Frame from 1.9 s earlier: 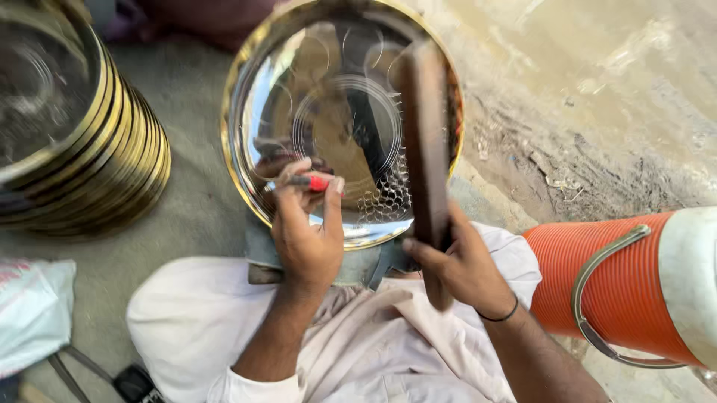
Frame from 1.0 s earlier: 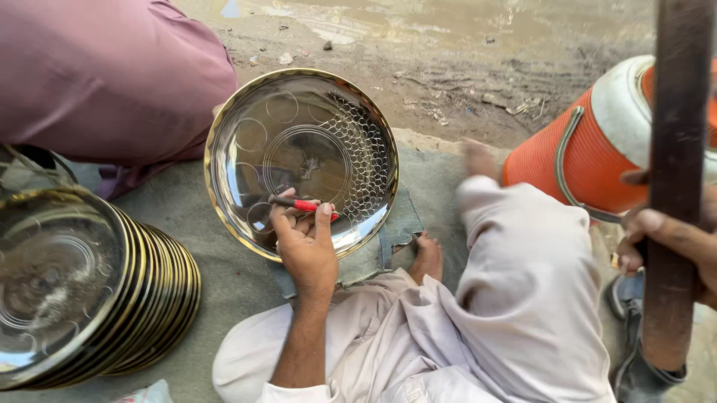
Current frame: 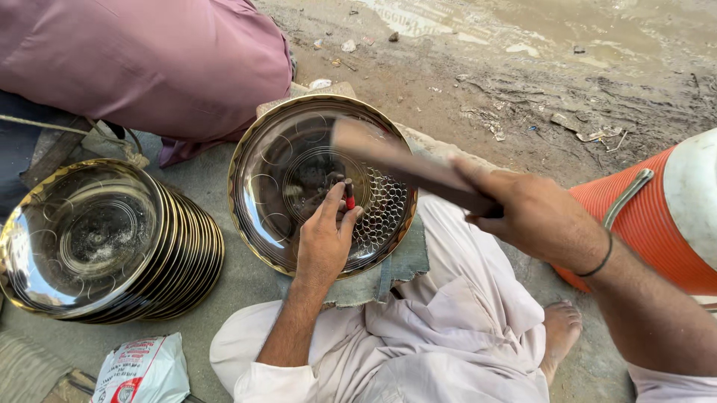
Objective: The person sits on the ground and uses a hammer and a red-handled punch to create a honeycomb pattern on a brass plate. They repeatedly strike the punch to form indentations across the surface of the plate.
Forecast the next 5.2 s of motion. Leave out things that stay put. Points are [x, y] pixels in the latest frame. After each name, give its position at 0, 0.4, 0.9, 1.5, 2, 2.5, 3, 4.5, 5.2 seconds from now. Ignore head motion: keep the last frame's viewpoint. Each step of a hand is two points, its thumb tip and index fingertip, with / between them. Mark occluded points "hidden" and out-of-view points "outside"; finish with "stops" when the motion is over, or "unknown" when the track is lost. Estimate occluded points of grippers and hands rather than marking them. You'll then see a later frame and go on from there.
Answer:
dark wooden mallet stick: [431, 176] [443, 210] [455, 256] [488, 232] [405, 182] [352, 164] [447, 249] [418, 154] [436, 190]
red-handled metal punch: [350, 197] [360, 204] [381, 221] [366, 201] [331, 201] [312, 213] [363, 221] [310, 202] [344, 206]
left hand: [359, 212]/[346, 184] [363, 215]/[364, 182] [365, 232]/[391, 212] [361, 219]/[371, 186] [340, 213]/[325, 186] [328, 217]/[307, 200] [354, 233]/[372, 209] [327, 210]/[309, 185] [346, 220]/[345, 186]
right hand: [469, 222]/[451, 155] [478, 259]/[463, 193] [465, 304]/[476, 253] [473, 274]/[499, 220] [461, 208]/[430, 171] [405, 198]/[347, 141] [458, 292]/[462, 238] [457, 211]/[433, 142] [451, 244]/[447, 187]

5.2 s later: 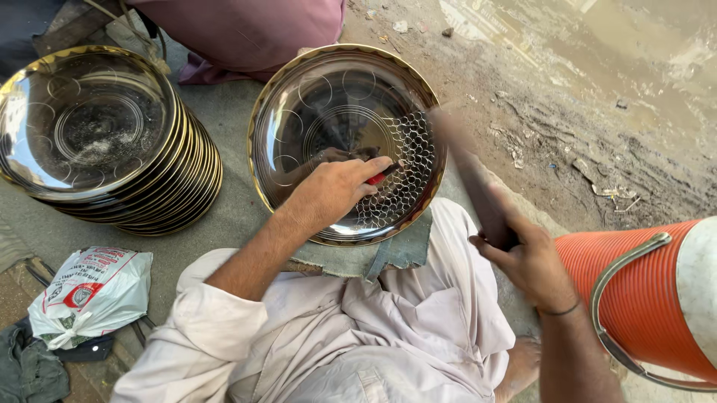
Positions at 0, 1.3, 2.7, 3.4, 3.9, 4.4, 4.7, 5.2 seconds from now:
dark wooden mallet stick: [479, 188] [490, 221] [474, 224] [436, 152] [403, 137] [410, 133] [415, 129] [475, 274]
red-handled metal punch: [381, 175] [351, 180] [383, 200] [361, 182] [325, 194] [334, 186] [358, 181] [387, 224]
left hand: [378, 190]/[389, 155] [358, 200]/[359, 159] [378, 215]/[397, 186] [364, 204]/[361, 169] [343, 200]/[320, 184] [350, 197]/[329, 171] [363, 203]/[356, 167] [374, 239]/[404, 221]
right hand: [475, 246]/[494, 187] [469, 258]/[493, 220] [472, 269]/[493, 214] [460, 205]/[460, 143] [408, 139]/[339, 128] [417, 142]/[353, 125] [451, 185]/[426, 113] [461, 298]/[498, 264]

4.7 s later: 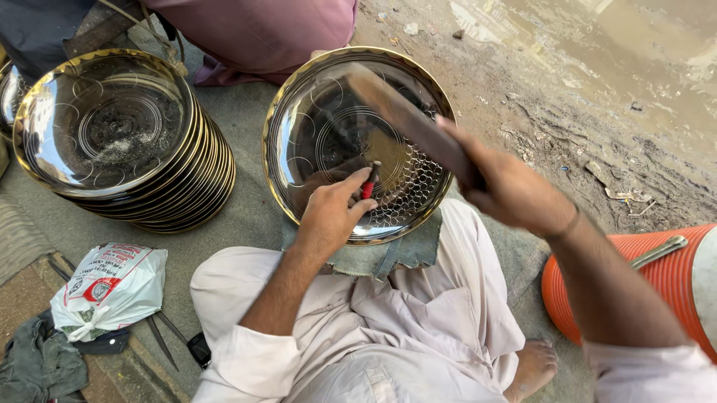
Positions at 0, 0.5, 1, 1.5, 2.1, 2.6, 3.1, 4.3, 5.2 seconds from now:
dark wooden mallet stick: [426, 134] [484, 279] [487, 258] [463, 253] [441, 155] [382, 136] [377, 125] [382, 151] [473, 176]
red-handled metal punch: [369, 185] [396, 227] [398, 200] [398, 210] [345, 180] [334, 184] [343, 180] [336, 194] [382, 184]
left hand: [373, 206]/[367, 170] [383, 242]/[413, 225] [389, 214]/[416, 188] [384, 213]/[413, 201] [356, 194]/[341, 166] [350, 194]/[330, 172] [355, 191]/[338, 164] [356, 199]/[335, 186] [386, 202]/[383, 166]
right hand: [460, 190]/[437, 119] [470, 303]/[507, 270] [478, 308]/[505, 259] [481, 296]/[488, 254] [459, 162]/[410, 114] [408, 155]/[343, 120] [435, 152]/[370, 102] [432, 181]/[397, 131] [521, 223]/[495, 165]

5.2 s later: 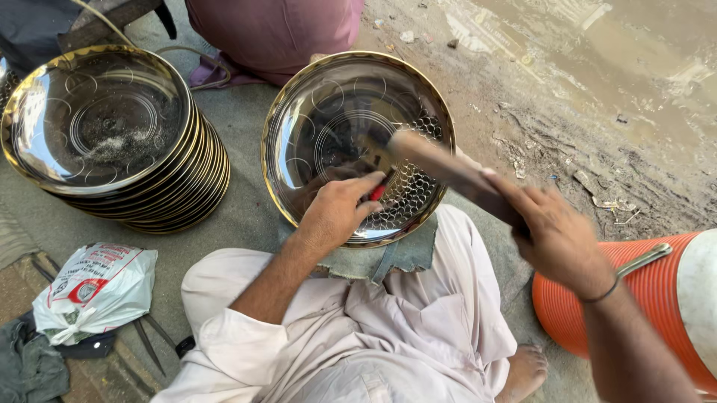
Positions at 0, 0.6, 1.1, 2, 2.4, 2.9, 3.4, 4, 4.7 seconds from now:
dark wooden mallet stick: [468, 185] [491, 283] [503, 271] [388, 138] [391, 138] [444, 146] [495, 231] [431, 157] [435, 132]
red-handled metal punch: [380, 189] [392, 206] [388, 214] [319, 194] [319, 193] [325, 186] [377, 199] [345, 191] [339, 191]
left hand: [383, 207]/[381, 171] [387, 221]/[411, 200] [374, 228]/[401, 209] [337, 201]/[318, 185] [338, 199]/[316, 186] [344, 192]/[325, 173] [371, 218]/[384, 184] [359, 209]/[348, 185] [353, 199]/[339, 178]
right hand: [512, 232]/[490, 174] [471, 320]/[501, 283] [472, 310]/[512, 269] [426, 165]/[369, 125] [400, 157]/[340, 111] [474, 159]/[420, 118] [465, 275]/[496, 218] [423, 212]/[456, 163] [433, 191]/[458, 131]

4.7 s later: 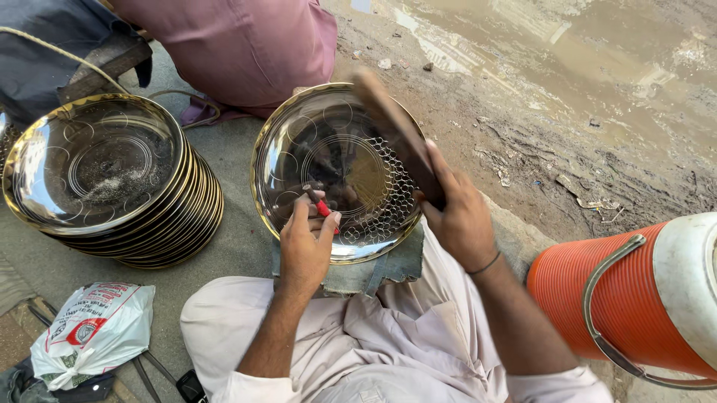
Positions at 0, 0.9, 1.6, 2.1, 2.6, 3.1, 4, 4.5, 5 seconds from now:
dark wooden mallet stick: [403, 143] [398, 156] [461, 279] [465, 233] [435, 173] [432, 180] [456, 270] [467, 214] [393, 140]
red-handled metal punch: [323, 208] [344, 188] [393, 222] [375, 190] [363, 189] [333, 199] [381, 225] [363, 191] [336, 195]
left hand: [337, 215]/[322, 196] [352, 202]/[338, 176] [380, 231]/[403, 216] [376, 206]/[380, 171] [367, 205]/[362, 172] [346, 207]/[325, 184] [369, 233]/[390, 220] [366, 207]/[363, 173] [346, 207]/[332, 182]
right hand: [410, 199]/[424, 140] [448, 197]/[407, 154] [454, 321]/[474, 279] [458, 283]/[487, 235] [460, 227]/[452, 170] [415, 183]/[373, 154] [456, 310]/[470, 261] [467, 265]/[486, 209] [435, 186]/[396, 136]

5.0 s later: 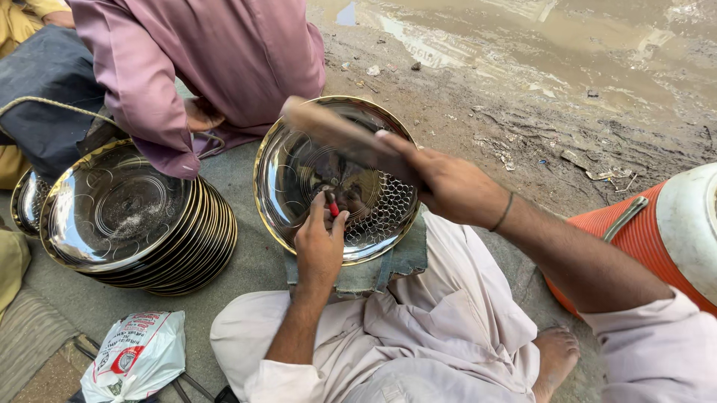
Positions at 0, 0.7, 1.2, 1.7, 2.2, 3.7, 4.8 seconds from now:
dark wooden mallet stick: [370, 146] [432, 174] [454, 257] [457, 187] [364, 160] [466, 260] [386, 151]
red-handled metal punch: [333, 205] [344, 202] [378, 225] [349, 201] [321, 217] [376, 228] [322, 218]
left hand: [344, 215]/[327, 194] [353, 214]/[342, 189] [369, 239]/[382, 217] [357, 216]/[345, 187] [338, 220]/[317, 212] [370, 242]/[384, 218] [339, 219]/[315, 200]
right hand: [418, 182]/[370, 141] [436, 183]/[393, 154] [462, 288]/[478, 243] [457, 236]/[476, 183] [407, 169]/[357, 150] [474, 304]/[474, 252] [425, 188]/[403, 135]

